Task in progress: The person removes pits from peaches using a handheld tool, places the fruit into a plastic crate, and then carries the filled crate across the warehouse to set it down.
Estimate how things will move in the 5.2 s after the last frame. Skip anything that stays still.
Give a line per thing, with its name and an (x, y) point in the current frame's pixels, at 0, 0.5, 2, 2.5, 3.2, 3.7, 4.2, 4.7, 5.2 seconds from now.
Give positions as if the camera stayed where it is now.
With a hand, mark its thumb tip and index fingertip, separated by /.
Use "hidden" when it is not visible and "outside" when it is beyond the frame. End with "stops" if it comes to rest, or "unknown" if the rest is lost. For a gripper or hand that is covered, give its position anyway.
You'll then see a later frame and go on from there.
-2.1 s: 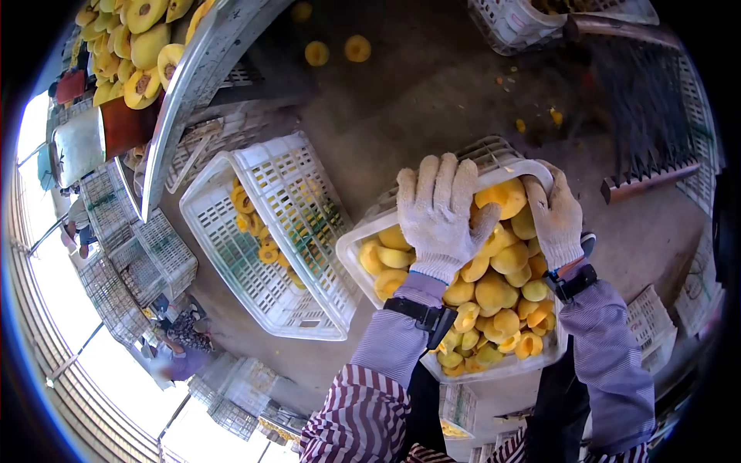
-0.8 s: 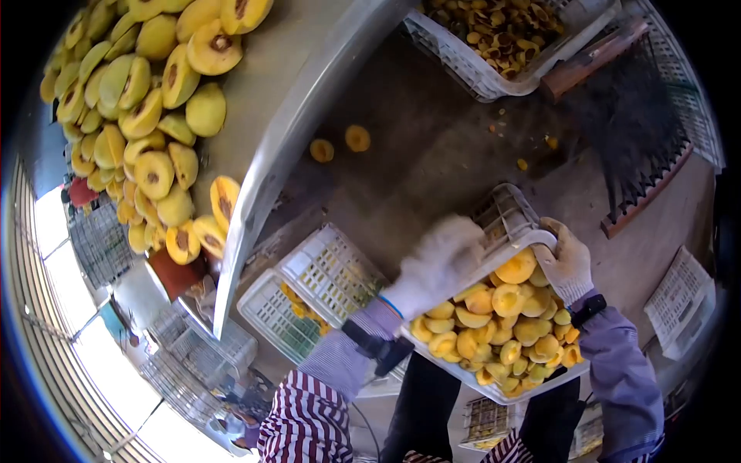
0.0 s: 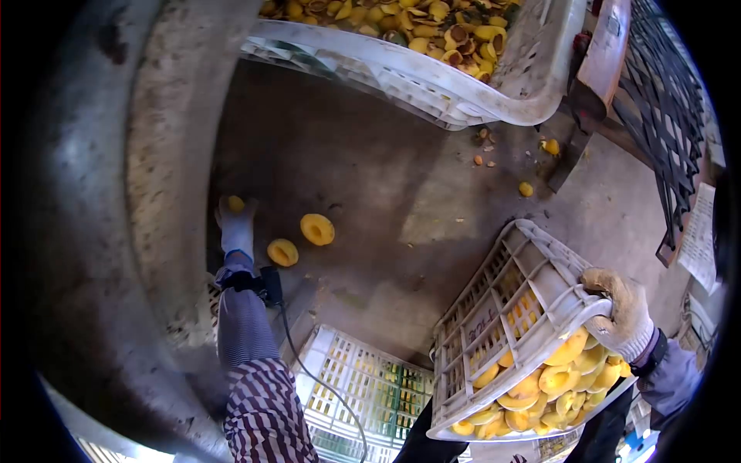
white plastic crate full of peach halves: (527, 341) (531, 352) (546, 351) (539, 357) (567, 365) stops
yellow peach half: (235, 205) (260, 223) (334, 220) (594, 461) hidden hidden hidden hidden hidden
left hand: (252, 201)/(227, 197) (277, 220)/(251, 211) (359, 226)/(339, 215) outside/(587, 446) (596, 426)/(611, 409) (635, 392)/(645, 381) (644, 369)/(645, 356) (626, 389)/(641, 372) (624, 387)/(633, 374)
right hand: (588, 317)/(591, 284) (587, 316)/(591, 281) (583, 315)/(588, 280) (586, 314)/(588, 278) (644, 386)/(646, 375) (627, 395)/(630, 387) (624, 399)/(624, 390) (624, 396)/(622, 389) (618, 401)/(614, 395)

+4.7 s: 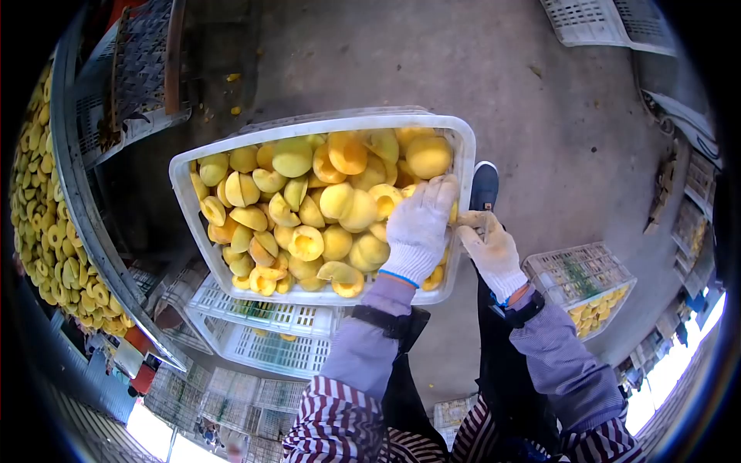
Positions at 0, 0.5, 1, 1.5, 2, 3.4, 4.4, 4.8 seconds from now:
brownish orange peach half: hidden hidden hidden hidden hidden (261, 266) (325, 194) (325, 194)
left hand: (445, 217)/(452, 181) (440, 215)/(445, 190) (374, 175)/(362, 155) (391, 186)/(385, 171) (358, 176)/(340, 141) (267, 259)/(244, 246) (410, 266)/(408, 239) (399, 293)/(378, 269)
right hand: (462, 230)/(461, 221) (455, 240)/(454, 233) (445, 250)/(443, 241) (430, 236)/(429, 229) (413, 238)/(414, 232) (384, 258)/(385, 251) (437, 227)/(436, 222) (427, 255)/(428, 249)

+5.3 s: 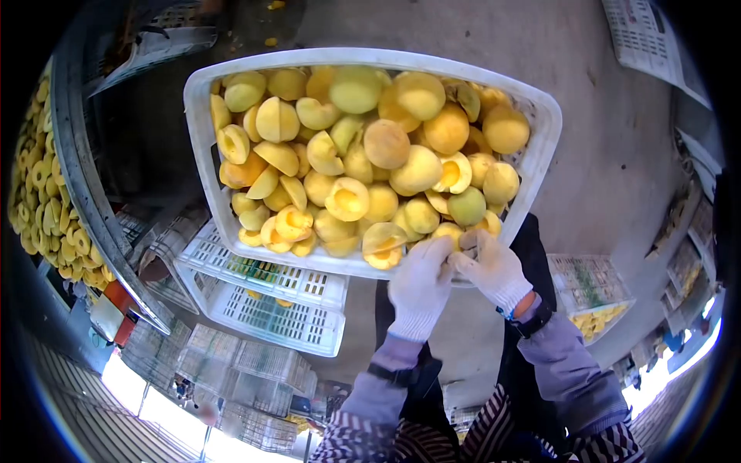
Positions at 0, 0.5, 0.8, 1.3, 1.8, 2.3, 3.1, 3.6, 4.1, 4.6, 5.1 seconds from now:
white plastic crate full of peach halves: (368, 160) (368, 160) (368, 160) (368, 160) (368, 160) (368, 160) (368, 160) (367, 164) (383, 167) (408, 141) (419, 143)
left hand: (439, 259)/(428, 229) (429, 277)/(430, 266) (412, 277)/(402, 263) (375, 241)/(359, 212) (361, 195)/(323, 169) (284, 214)/(239, 206) (256, 102)/(219, 87) (216, 174)/(218, 170) (234, 199)/(231, 191) (424, 124)/(404, 78) (561, 171)/(562, 129)
right hand: (457, 255)/(467, 247) (443, 263)/(453, 261) (438, 267)/(448, 261) (427, 242)/(433, 230) (423, 228)/(427, 218) (383, 212)/(389, 186) (342, 162)/(336, 121) (523, 193)/(528, 187) (528, 155)/(522, 163) (566, 125)/(562, 126) (571, 190)/(563, 179)

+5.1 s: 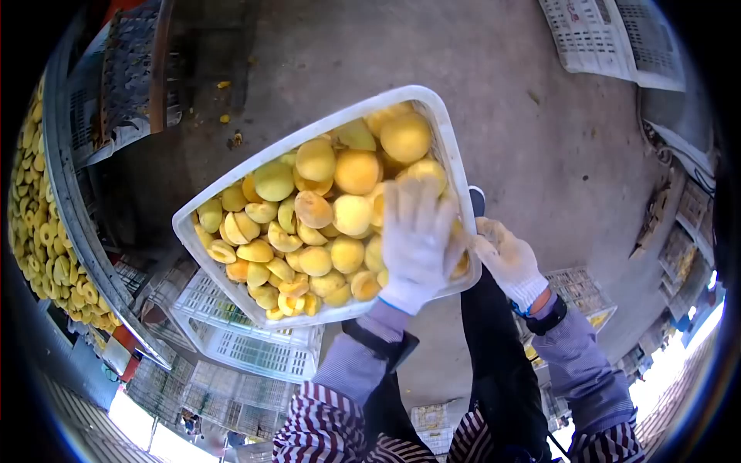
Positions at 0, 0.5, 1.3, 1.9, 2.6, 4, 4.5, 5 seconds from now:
white plastic crate full of peach halves: (336, 214) (328, 217) (301, 231) (326, 216) (323, 221) (347, 209) (337, 214) (340, 217)
left hand: (457, 228)/(451, 190) (393, 288)/(374, 266) (306, 232)/(286, 197) (388, 288)/(383, 260) (260, 259)/(231, 244) (400, 197)/(401, 185) (360, 240)/(334, 207) (326, 291)/(304, 271)
right hand: (478, 239)/(477, 226) (477, 254)/(486, 231) (308, 255)/(311, 212) (451, 249)/(486, 222) (451, 251)/(485, 214) (454, 255)/(479, 222) (451, 251)/(480, 216) (453, 248)/(472, 216)

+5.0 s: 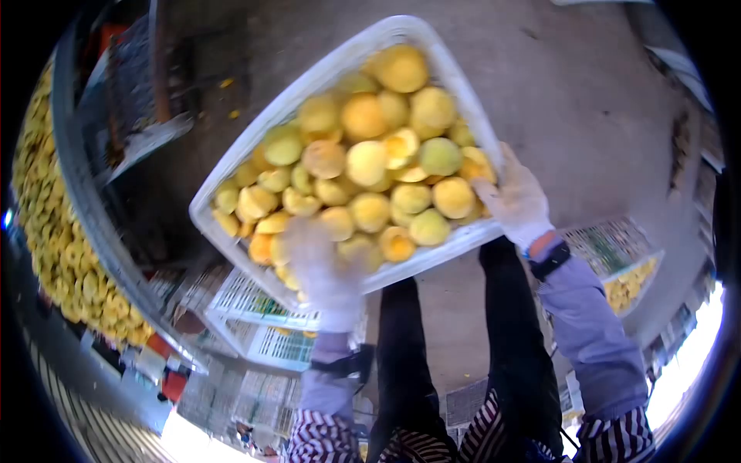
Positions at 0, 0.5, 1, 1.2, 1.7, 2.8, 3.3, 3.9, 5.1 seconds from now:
white plastic crate full of peach halves: (353, 168) (367, 174) (366, 164) (375, 163) (474, 173) (627, 173) (630, 168) (623, 168) (640, 201)
left hand: (348, 247)/(319, 224) (243, 248)/(248, 242) (253, 248)/(263, 242) (265, 256)/(274, 250) (318, 265)/(322, 258) (613, 257)/(586, 254) (593, 292)/(585, 274) (652, 277)/(641, 269) (672, 168)/(667, 161)
right hand: (479, 179)/(493, 146) (483, 179)/(492, 169) (488, 159)/(495, 148) (504, 150)/(508, 136) (598, 184)/(595, 180) (612, 364)/(598, 360) (615, 313)/(597, 312) (582, 274)/(574, 263) (582, 267)/(592, 271)

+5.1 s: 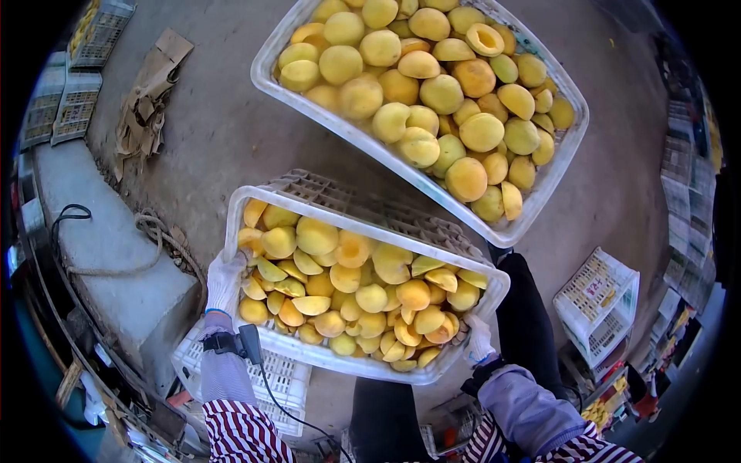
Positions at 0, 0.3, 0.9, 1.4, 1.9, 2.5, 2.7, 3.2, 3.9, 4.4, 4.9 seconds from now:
white plastic crate full of peach halves: (359, 281) (361, 283) (397, 359) (489, 405) (582, 222) (567, 198) (634, 141) (561, 24) (573, 25) (569, 38) (575, 66)
left hand: (243, 251)/(246, 252) (244, 253)/(246, 255) (241, 358)/(246, 358) outside/(172, 445) outside outside unknown
right hand: (465, 314)/(466, 326) (466, 314)/(463, 326) (517, 358)/(513, 372) (574, 374)/(566, 380) (606, 327)/(598, 341) (606, 332)/(586, 338) (634, 311)/(635, 330) (651, 198)/(657, 226) (661, 190)/(664, 209) (657, 203)/(659, 218) (661, 195)/(658, 208)

